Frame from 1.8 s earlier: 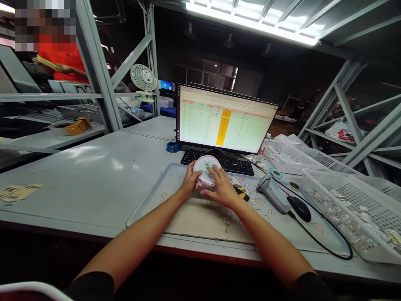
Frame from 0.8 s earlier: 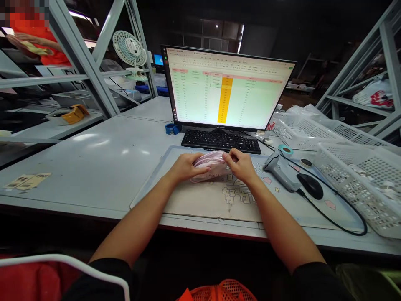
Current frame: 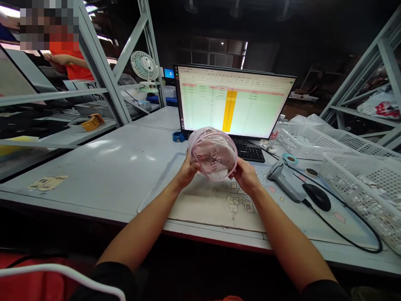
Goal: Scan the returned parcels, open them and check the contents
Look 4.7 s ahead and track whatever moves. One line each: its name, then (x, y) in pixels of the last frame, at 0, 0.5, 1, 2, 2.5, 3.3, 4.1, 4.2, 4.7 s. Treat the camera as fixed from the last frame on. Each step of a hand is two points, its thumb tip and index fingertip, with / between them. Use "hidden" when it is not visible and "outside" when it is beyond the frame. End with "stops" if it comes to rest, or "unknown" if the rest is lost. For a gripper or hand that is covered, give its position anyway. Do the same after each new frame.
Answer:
clear zip case with pink trim: (213, 155) (207, 158) (212, 163) (220, 157) (218, 161) (213, 173) (220, 175) (218, 170) (220, 166)
left hand: (199, 164)/(203, 144) (208, 159)/(195, 142) (210, 169)/(199, 139) (212, 169)/(201, 148) (210, 170)/(201, 155) (204, 176)/(212, 163) (218, 176)/(215, 165) (215, 170)/(214, 162) (211, 165)/(212, 158)
right hand: (235, 156)/(235, 167) (228, 160)/(232, 170) (234, 166)/(242, 172) (244, 157)/(250, 168) (246, 160)/(254, 171) (217, 177)/(221, 186) (232, 163)/(229, 163) (231, 164)/(229, 164) (225, 168)/(228, 170)

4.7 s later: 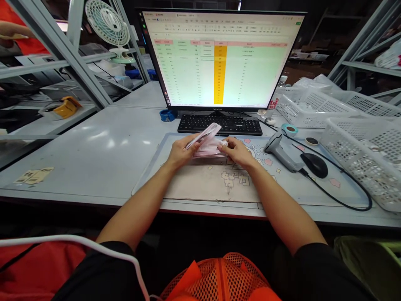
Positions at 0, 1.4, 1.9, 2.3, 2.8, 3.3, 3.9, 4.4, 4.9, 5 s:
clear zip case with pink trim: (207, 142) (207, 146) (199, 137) (190, 128) (191, 144) (171, 154) stops
pale pink printed bag: (213, 146) (220, 141) (268, 111) (257, 116) (252, 119) (230, 133) (222, 120) (219, 142) (224, 145) (224, 145)
left hand: (200, 143)/(203, 135) (202, 142)/(197, 152) unknown
right hand: (217, 145)/(221, 147) (224, 147)/(225, 138) (274, 114)/(264, 111) (267, 117)/(258, 112) (264, 117)/(255, 114) (245, 125)/(238, 124) (246, 125)/(248, 130) (238, 135)/(234, 127) (236, 136)/(237, 135) (236, 137)/(238, 134)

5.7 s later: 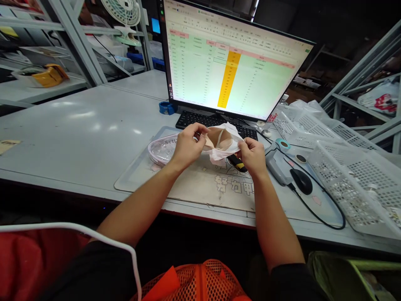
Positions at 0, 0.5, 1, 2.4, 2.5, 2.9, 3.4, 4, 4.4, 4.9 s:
pale pink printed bag: (223, 142) (222, 150) (222, 142) (227, 163) (234, 159) (229, 163) (234, 164) (223, 155) (224, 143) (225, 139)
beige adhesive bra: (216, 139) (220, 140) (220, 136) (228, 156) (232, 161) (227, 163) (230, 166) (216, 154) (216, 148) (215, 149)
left hand: (205, 136)/(209, 134) (216, 143)/(212, 143) (212, 149)/(212, 141) (220, 157)/(222, 161) (222, 162)/(227, 167) (218, 165)/(227, 149) (225, 168)/(230, 157) (214, 154)/(217, 155) (220, 148)/(217, 152) (219, 144)/(221, 143)
right hand: (237, 142)/(240, 152) (228, 142)/(230, 151) (227, 144)/(227, 150) (232, 147)/(232, 154) (240, 144)/(239, 149) (231, 147)/(231, 152) (232, 144)/(234, 151) (229, 154)/(235, 146) (217, 145)/(222, 152) (231, 143)/(231, 144)

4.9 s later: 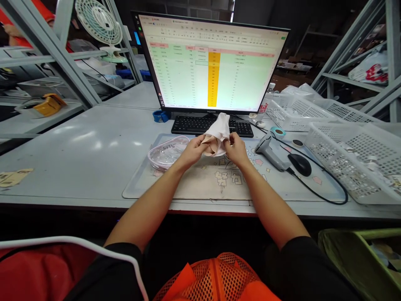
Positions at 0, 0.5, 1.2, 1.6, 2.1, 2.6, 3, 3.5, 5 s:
pale pink printed bag: (217, 135) (215, 136) (232, 143) (235, 135) (227, 144) (244, 141) (244, 137) (222, 154) (260, 136)
beige adhesive bra: (210, 146) (218, 150) (230, 155) (228, 150) (226, 165) (224, 155) (205, 133) (197, 133) (165, 128)
left hand: (212, 141)/(214, 140) (212, 145)/(211, 137) (222, 158)/(233, 147) (217, 152)/(227, 141) (226, 156)/(230, 155) (223, 155)/(223, 146) (195, 131)/(194, 129) (190, 132)/(193, 130) (139, 110)/(162, 111)
right hand: (224, 139)/(225, 140) (215, 141)/(215, 142) (238, 136)/(239, 139) (242, 140)/(238, 126) (230, 134)/(231, 144) (252, 126)/(249, 135) (259, 122)/(254, 127) (216, 140)/(224, 136) (290, 134)/(281, 141)

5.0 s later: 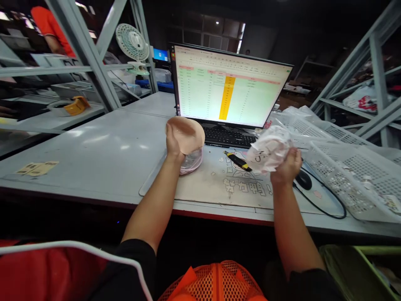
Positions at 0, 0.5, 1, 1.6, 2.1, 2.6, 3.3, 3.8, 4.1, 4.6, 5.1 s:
pale pink printed bag: (269, 149) outside hidden hidden hidden hidden hidden hidden hidden hidden hidden
beige adhesive bra: (186, 135) (207, 144) (236, 156) (237, 132) (232, 138) (252, 141) (198, 132) (221, 145) (222, 146) stops

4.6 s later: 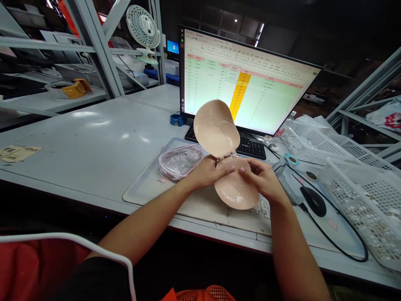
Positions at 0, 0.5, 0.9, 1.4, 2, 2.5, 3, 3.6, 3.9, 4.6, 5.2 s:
beige adhesive bra: (226, 156) (225, 159) (225, 158) (226, 159) (226, 159) (234, 163) (241, 179) (235, 179) (230, 180) (228, 165) (228, 161)
left hand: (238, 168)/(235, 156) (216, 140)/(221, 143) (215, 141)/(221, 145) (216, 144)/(221, 150) (215, 145)/(220, 159) (220, 148)/(227, 154) (229, 192)/(242, 158) (234, 174)/(234, 155) (230, 175)/(232, 159) (227, 160)/(224, 145) (226, 156)/(218, 149)
right hand: (240, 169)/(233, 162) (239, 174)/(231, 168) (238, 179)/(231, 173) (238, 185)/(231, 176) (241, 188)/(232, 176) (244, 175)/(235, 173) (241, 167)/(240, 170) (241, 164)/(240, 161) (246, 165)/(244, 168) (234, 170)/(241, 171) (232, 163)/(233, 156)

